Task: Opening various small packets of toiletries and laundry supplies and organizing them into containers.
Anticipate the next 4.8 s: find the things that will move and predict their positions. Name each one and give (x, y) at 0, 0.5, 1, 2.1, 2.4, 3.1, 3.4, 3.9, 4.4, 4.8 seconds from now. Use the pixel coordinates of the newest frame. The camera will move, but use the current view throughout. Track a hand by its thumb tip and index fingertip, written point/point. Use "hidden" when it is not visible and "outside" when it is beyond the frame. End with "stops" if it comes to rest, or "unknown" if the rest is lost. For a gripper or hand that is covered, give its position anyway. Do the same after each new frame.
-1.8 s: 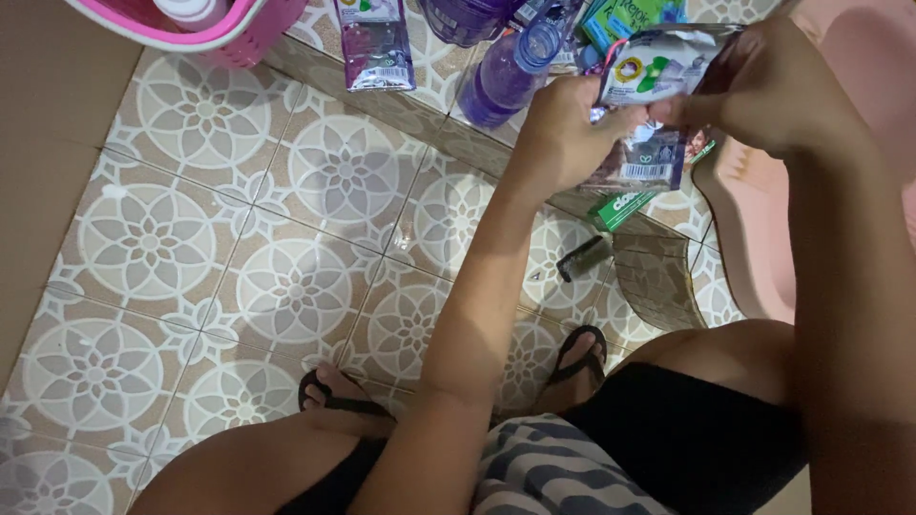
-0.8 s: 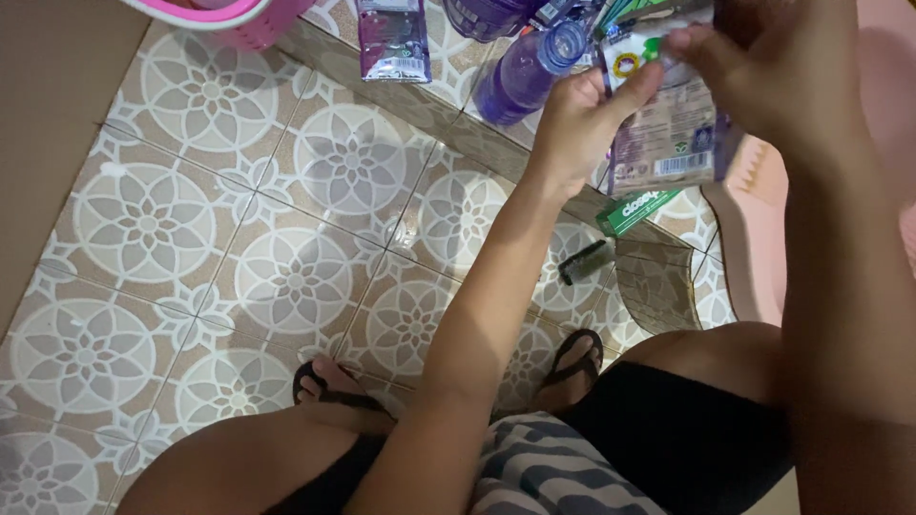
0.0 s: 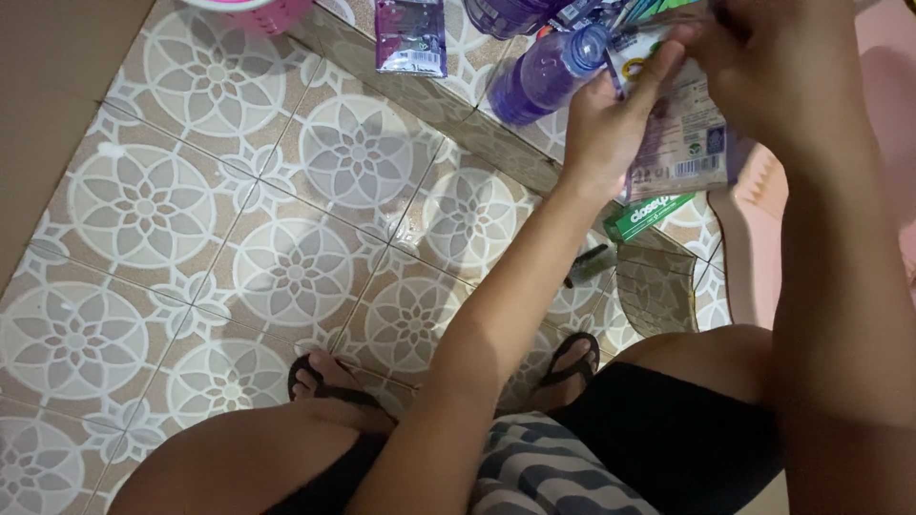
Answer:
silver and purple foil sachet: (678, 112) (679, 109) (675, 108) (673, 105) (676, 100) (726, 48) (708, 47) (720, 60) (717, 88) (693, 120)
left hand: (670, 57)/(679, 46) (635, 52)/(653, 46) (619, 56)/(648, 41) (614, 42)/(647, 26) (616, 57)/(647, 58) (710, 89)/(695, 86) (699, 89)/(687, 87) (692, 100)/(686, 108) (710, 129)/(664, 144) (680, 132)/(626, 151)
right hand: (697, 32)/(723, 26) (691, 25)/(694, 31) (693, 25)/(691, 22) (686, 30)/(676, 23) (697, 20)/(693, 10) (726, 102)/(724, 49) (707, 112)/(713, 86) (721, 97)/(728, 65) (719, 109)/(718, 60) (713, 95)/(715, 63)

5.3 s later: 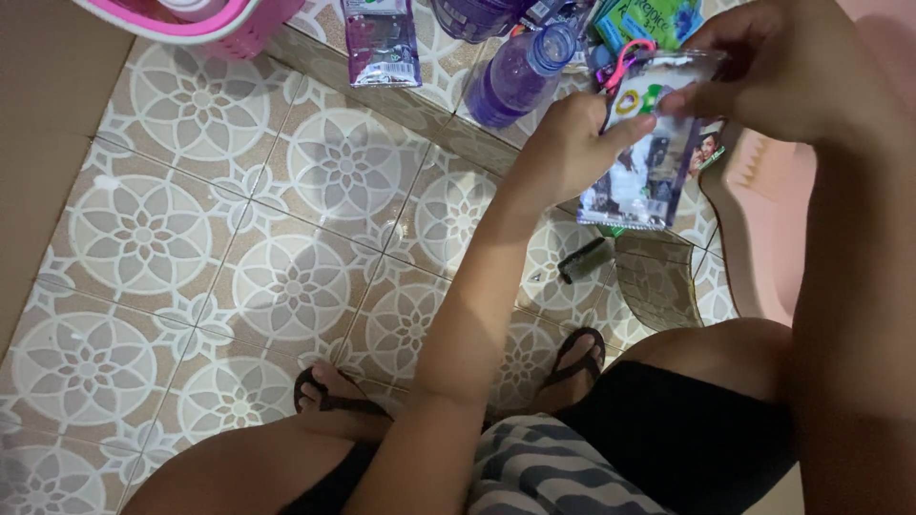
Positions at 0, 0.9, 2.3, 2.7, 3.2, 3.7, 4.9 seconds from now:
silver and purple foil sachet: (647, 140) hidden hidden outside outside stops
silver and purple foil sachet: (381, 37) (381, 37) (381, 37) (381, 37) (381, 37) outside (573, 108)
pink-handled scissors: (621, 67) (621, 67) (621, 67) (621, 67) (621, 67) (622, 28) outside
left hand: (652, 123)/(614, 153) (630, 57)/(630, 63) (608, 35)/(648, 64) (576, 60)/(580, 34) (361, 6)/outside (351, 34)/(325, 27) (578, 102)/(579, 67)
right hand: (676, 100)/(689, 63) (655, 39)/(661, 45) (652, 21)/(642, 26) outside (599, 11)/outside (612, 71)/(604, 23) (629, 63)/(656, 21)

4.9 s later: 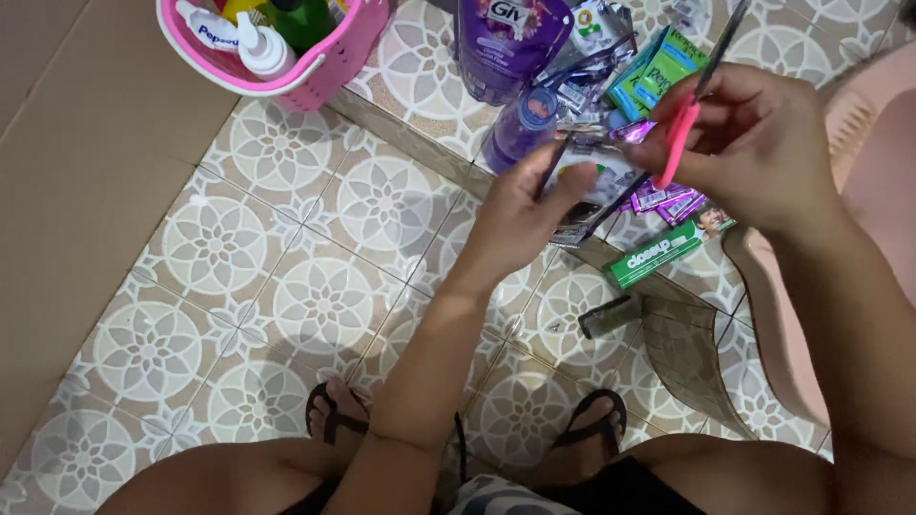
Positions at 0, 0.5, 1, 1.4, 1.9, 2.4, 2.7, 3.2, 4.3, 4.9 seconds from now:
silver and purple foil sachet: (590, 189) (593, 213) (591, 230) (608, 224) (605, 217) (670, 194) (680, 166) (665, 129) (594, 116) (582, 116)
pink-handled scissors: (690, 112) (664, 170) (661, 183) (670, 181) (652, 139) (657, 139) (653, 132) hidden hidden hidden
left hand: (598, 183)/(605, 153) (589, 176)/(592, 173) (601, 196)/(592, 196) (627, 194)/(587, 209) (614, 196)/(598, 191) (670, 178)/(671, 178) (679, 159)/(683, 159) (651, 124)/(675, 126) (618, 106)/(663, 132) (624, 106)/(666, 116)
right hand: (642, 155)/(668, 121) (699, 189)/(660, 152) (697, 201)/(664, 168) (701, 199)/(671, 179) (666, 159)/(682, 138) (680, 142)/(692, 124) (717, 119)/(715, 110) (711, 122)/(716, 116) (653, 106)/(647, 97) (626, 111)/(622, 100)

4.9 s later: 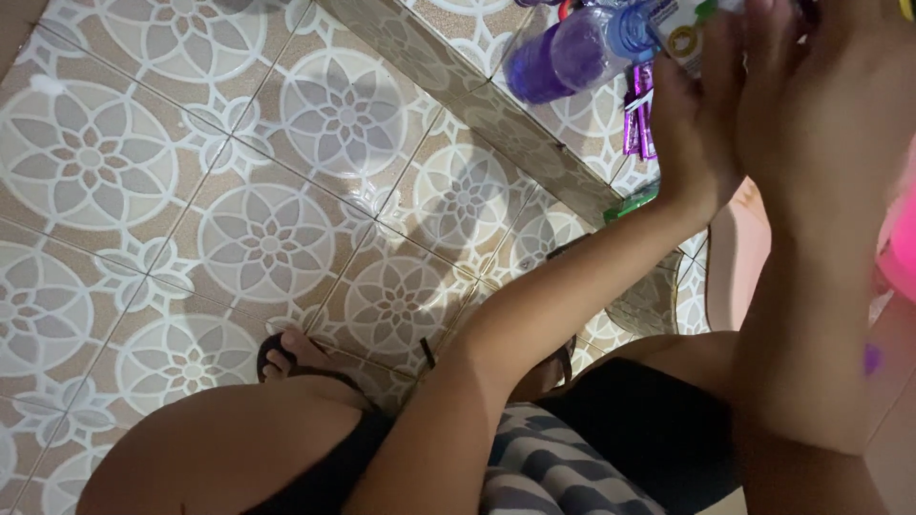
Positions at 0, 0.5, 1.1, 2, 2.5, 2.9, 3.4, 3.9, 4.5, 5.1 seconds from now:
left hand: (717, 28)/(742, 53) (725, 40)/(756, 53) (738, 48)/(748, 66) (735, 39)/(754, 80) (731, 43)/(744, 69) (727, 43)/(750, 69) (725, 42)/(741, 74) (714, 39)/(741, 78) (711, 42)/(739, 63) (717, 46)/(742, 74)
right hand: (785, 33)/(783, 14) (802, 26)/(785, 20) (799, 25)/(772, 15) (791, 33)/(766, 25) (793, 29)/(766, 24) (790, 29)/(764, 28) (783, 24)/(763, 26) (782, 31)/(768, 29) (775, 26)/(760, 35) (783, 33)/(767, 31)

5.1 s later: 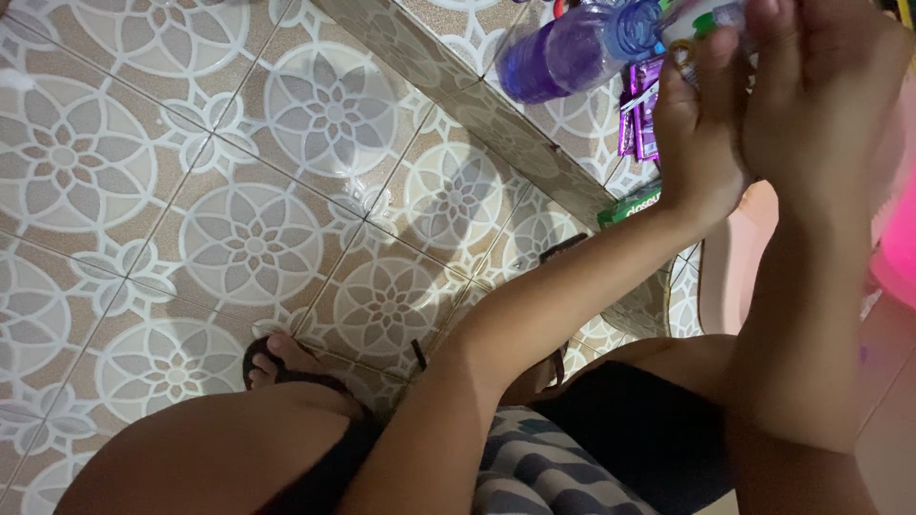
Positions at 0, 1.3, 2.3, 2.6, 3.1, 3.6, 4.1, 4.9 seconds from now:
silver and purple foil sachet: (698, 31) (697, 31) (706, 24) (724, 42) (732, 69) (709, 36) (702, 32) (733, 60)
left hand: (717, 45)/(741, 73) (709, 43)/(746, 78) (698, 45)/(744, 56) (700, 44)/(744, 50) (715, 57)/(732, 64) (716, 30)/(740, 46) (704, 21)/(748, 52) (696, 45)/(717, 63)
right hand: (785, 32)/(768, 30) (773, 20)/(758, 17) (767, 36)/(750, 28) (766, 12)/outside outside outside outside/(755, 6) outside/(757, 7)

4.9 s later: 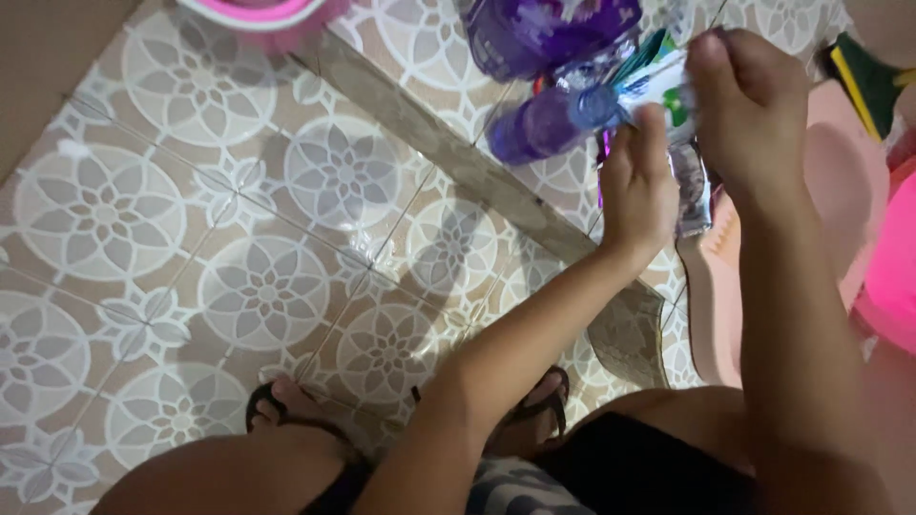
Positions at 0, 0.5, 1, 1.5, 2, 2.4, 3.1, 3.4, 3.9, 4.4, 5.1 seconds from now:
silver and purple foil sachet: (676, 122) (722, 108) (714, 137) (702, 157) (681, 151) (669, 154) (656, 155) (657, 151) (665, 148) (669, 153) (661, 168)
left hand: (640, 111)/(665, 124) (683, 170)/(675, 154) (675, 179)/(671, 184) (661, 203)/(652, 201) (655, 184)/(639, 196) (657, 159)/(649, 167) (648, 128)/(655, 125) (635, 116)/(644, 113) (608, 106)/(627, 95) (645, 115)/(654, 133) (618, 114)/(634, 114)
right hand: (707, 49)/(691, 80) (718, 209)/(710, 161) (688, 197)/(689, 171) (679, 204)/(682, 161) (686, 176)/(687, 160) (685, 151)/(678, 134) (667, 137)/(677, 146) (668, 126)/(687, 143) (668, 139)/(680, 135) (658, 132)/(659, 69) (637, 94)/(654, 85)

